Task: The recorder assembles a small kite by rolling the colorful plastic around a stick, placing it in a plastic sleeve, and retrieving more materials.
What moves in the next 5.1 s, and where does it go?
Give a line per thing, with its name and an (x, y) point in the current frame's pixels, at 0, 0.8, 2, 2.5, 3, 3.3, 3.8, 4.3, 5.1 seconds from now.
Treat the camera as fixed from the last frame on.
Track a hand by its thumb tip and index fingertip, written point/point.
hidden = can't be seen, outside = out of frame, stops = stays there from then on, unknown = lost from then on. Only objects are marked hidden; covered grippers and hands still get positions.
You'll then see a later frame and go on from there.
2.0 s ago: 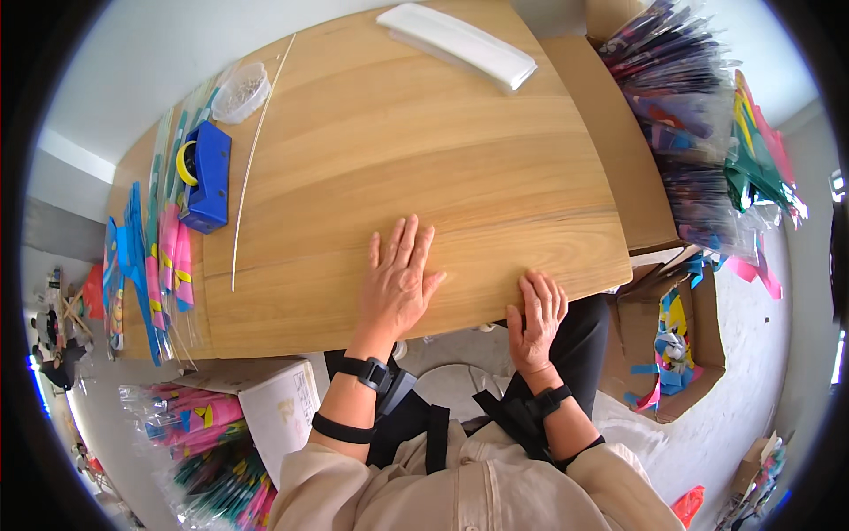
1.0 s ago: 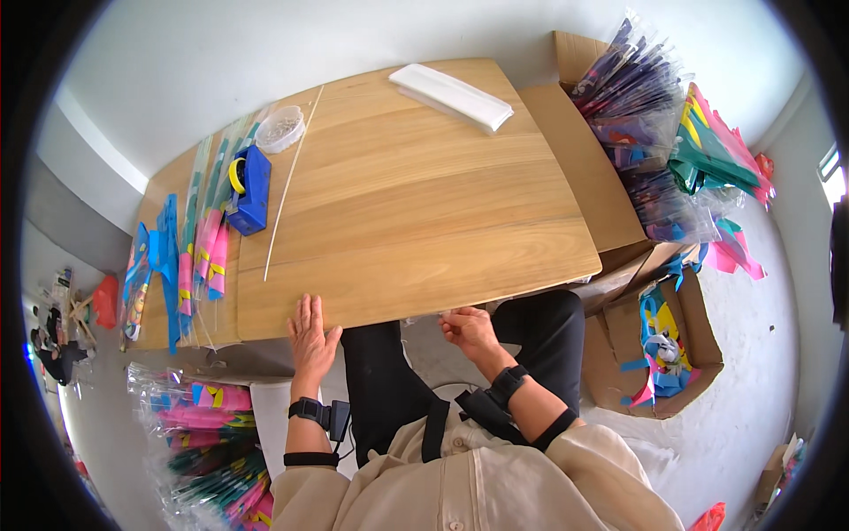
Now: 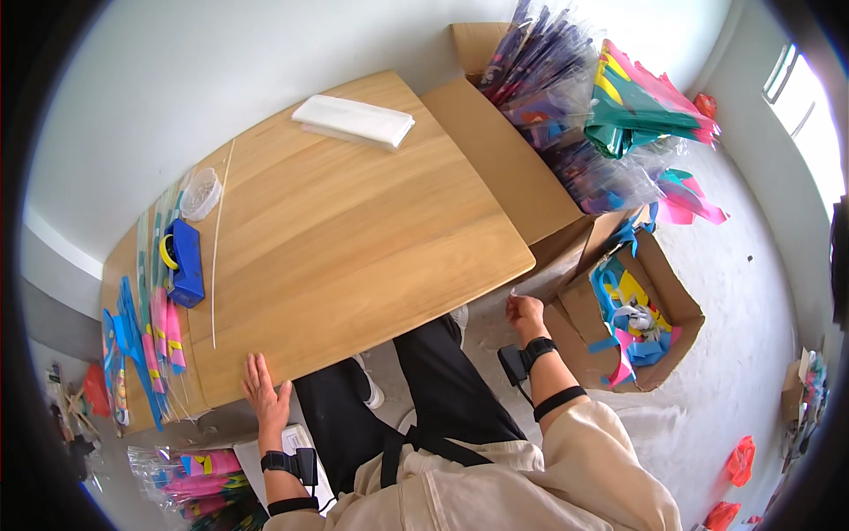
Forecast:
pair of thin pale sticks: (216, 243) (216, 243) (218, 234) (217, 228) (161, 288) (199, 344) (218, 301) stops
sleeved pink and green kite: (172, 292) (172, 292) (172, 292) (172, 292) (172, 292) (172, 292) (172, 292) (171, 282) (198, 253)
left hand: (286, 386)/(258, 355) (296, 381)/(264, 351) (225, 321)/(222, 324) (232, 322)/(228, 319) (230, 405)/(223, 396) (271, 459)/(262, 449) (198, 342)/(182, 339) (181, 331)/(177, 333) (203, 350)/(194, 337)
right hand: (512, 289)/(511, 290) (568, 312)/(553, 308) (563, 356)/(567, 359) (557, 363)/(556, 362) (556, 342)/(559, 341) (395, 332)/(410, 329) (280, 347)/(263, 319) unknown

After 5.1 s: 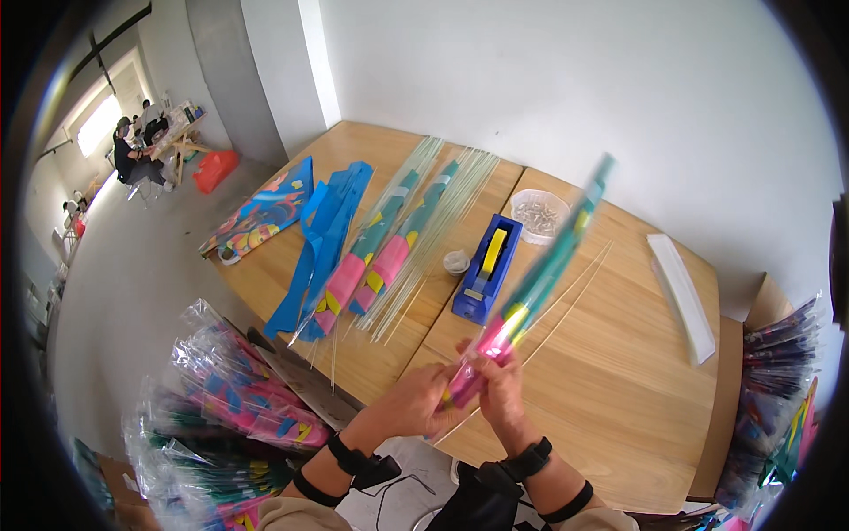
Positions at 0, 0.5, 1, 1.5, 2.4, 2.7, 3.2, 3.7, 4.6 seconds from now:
sleeved pink and green kite: (528, 295) (532, 350) (531, 354) (523, 350) (402, 446) (366, 484) (389, 512) (156, 425) (247, 426)
sleeved pink and green kite: (405, 238) (402, 236) (372, 243) (377, 225) (363, 419) (361, 491) (391, 512) (151, 423) (244, 430)
sleeved pink and green kite: (367, 242) (367, 242) (351, 241) (362, 220) (333, 442) (353, 508) (386, 524) (149, 426) (240, 434)
left hand: (452, 390)/(447, 361) (375, 278)/(374, 274) (342, 295)/(332, 292) (335, 304)/(337, 297) (424, 514)/(445, 508) (484, 524)/(508, 506) (408, 491)/(396, 466) (149, 412)/(133, 401) (263, 441)/(237, 445)
right hand: (475, 359)/(481, 342) (504, 394)/(509, 382) (505, 396)/(508, 381) (494, 399)/(495, 383) (456, 497)/(439, 480) (516, 519)/(504, 511) (536, 515)/(524, 524) (509, 499)/(498, 508) (491, 491)/(484, 494)

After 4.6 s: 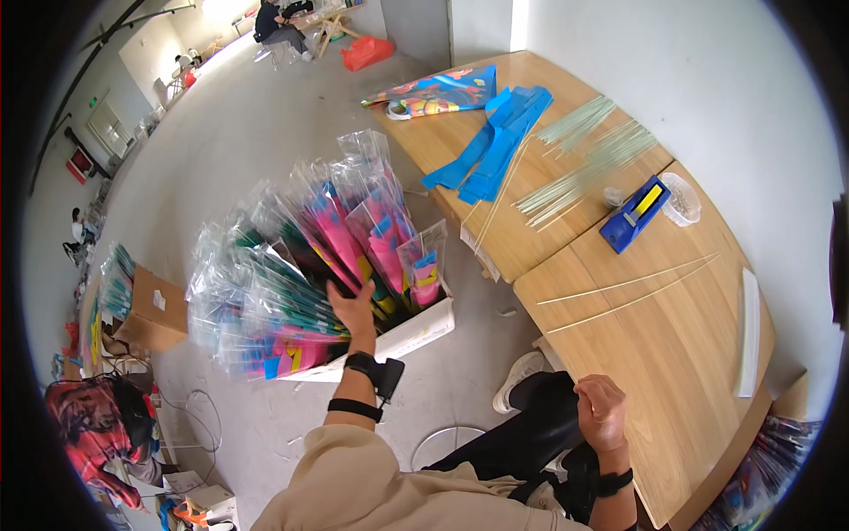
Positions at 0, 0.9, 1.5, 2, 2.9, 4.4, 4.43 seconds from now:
pair of thin pale sticks: (631, 292) (631, 292) (650, 284) (603, 231) hidden hidden hidden
left hand: (363, 282)/(329, 278) (501, 267)/(496, 247) (570, 318)/(570, 311) (540, 276)/(547, 269) (548, 197)/(551, 191) (581, 468)/(593, 462) (582, 467)/(594, 461)
right hand: (584, 391)/(581, 390) (602, 380)/(602, 376) (595, 371)/(597, 370) (592, 372)/(594, 372) (587, 374)/(589, 374) outside outside

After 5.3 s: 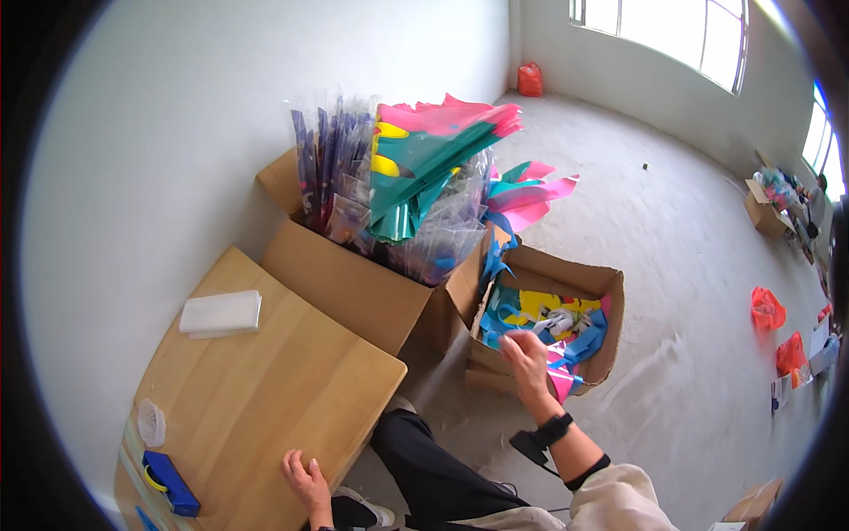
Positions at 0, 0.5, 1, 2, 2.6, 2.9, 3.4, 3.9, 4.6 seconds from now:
left hand: (316, 465)/(302, 456) (318, 461)/(303, 454) (316, 444)/(297, 436) (380, 399)/(348, 369) (380, 398)/(348, 370) (383, 397)/(354, 367) (387, 398)/(359, 367) (378, 409)/(348, 375) (511, 355)/(494, 326)
right hand: (508, 338)/(507, 339) (443, 178)/(454, 190) (513, 447)/(522, 446) (437, 458)/(451, 441) (439, 454)/(456, 445) (487, 465)/(486, 461) outside outside (640, 516)/(625, 522)

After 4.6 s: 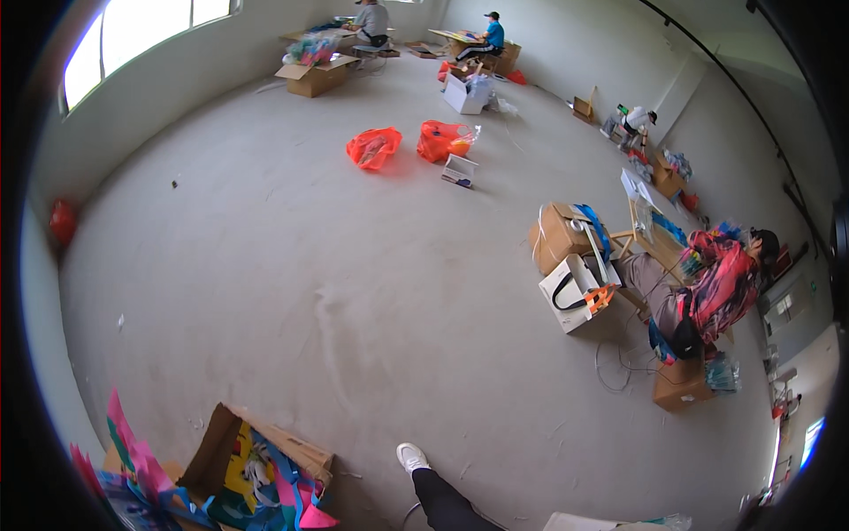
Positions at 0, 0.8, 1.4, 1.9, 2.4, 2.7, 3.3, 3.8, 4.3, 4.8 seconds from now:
red plastic bag of supplies: (444, 142) (444, 142) (444, 142) (444, 142) (444, 142) (444, 142) (444, 142) (438, 152) (435, 158) (441, 146)
left hand: outside (324, 468)/(323, 464) (359, 299)/(352, 297) (374, 250)/(363, 257) (329, 269)/(321, 279) (375, 164)/(371, 165) (436, 128)/(434, 129) (418, 144)/(419, 146) (418, 154)/(415, 154) (429, 128)/(429, 130)
right hand: (475, 469)/(475, 469) (516, 395)/(506, 405) (499, 322)/(491, 339) (523, 294)/(518, 302) (522, 233)/(520, 240) (471, 165)/(468, 171) (455, 136)/(452, 138) (442, 148)/(439, 150) stops

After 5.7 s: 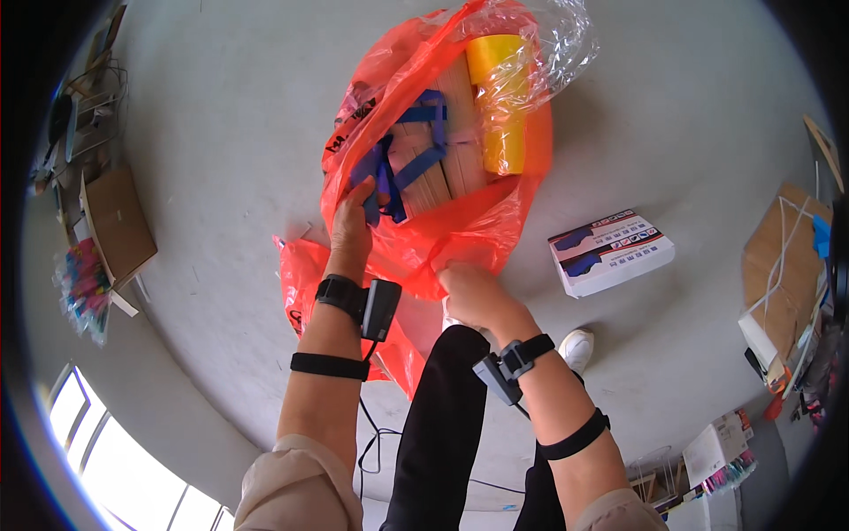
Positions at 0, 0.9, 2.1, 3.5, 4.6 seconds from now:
red plastic bag of supplies: (435, 153) (441, 147) (439, 150) (454, 130) (454, 130)
bundle of blue ribbons: (374, 183) (422, 196) (526, 213) (719, 497) outside
left hand: (369, 179)/(374, 179) (441, 268)/(445, 255) (361, 169)/(352, 154) (672, 468)/(672, 458) outside
right hand: (450, 294)/(443, 285) (460, 224)/(455, 226) (539, 249)/(536, 237) (695, 499)/(695, 491) outside

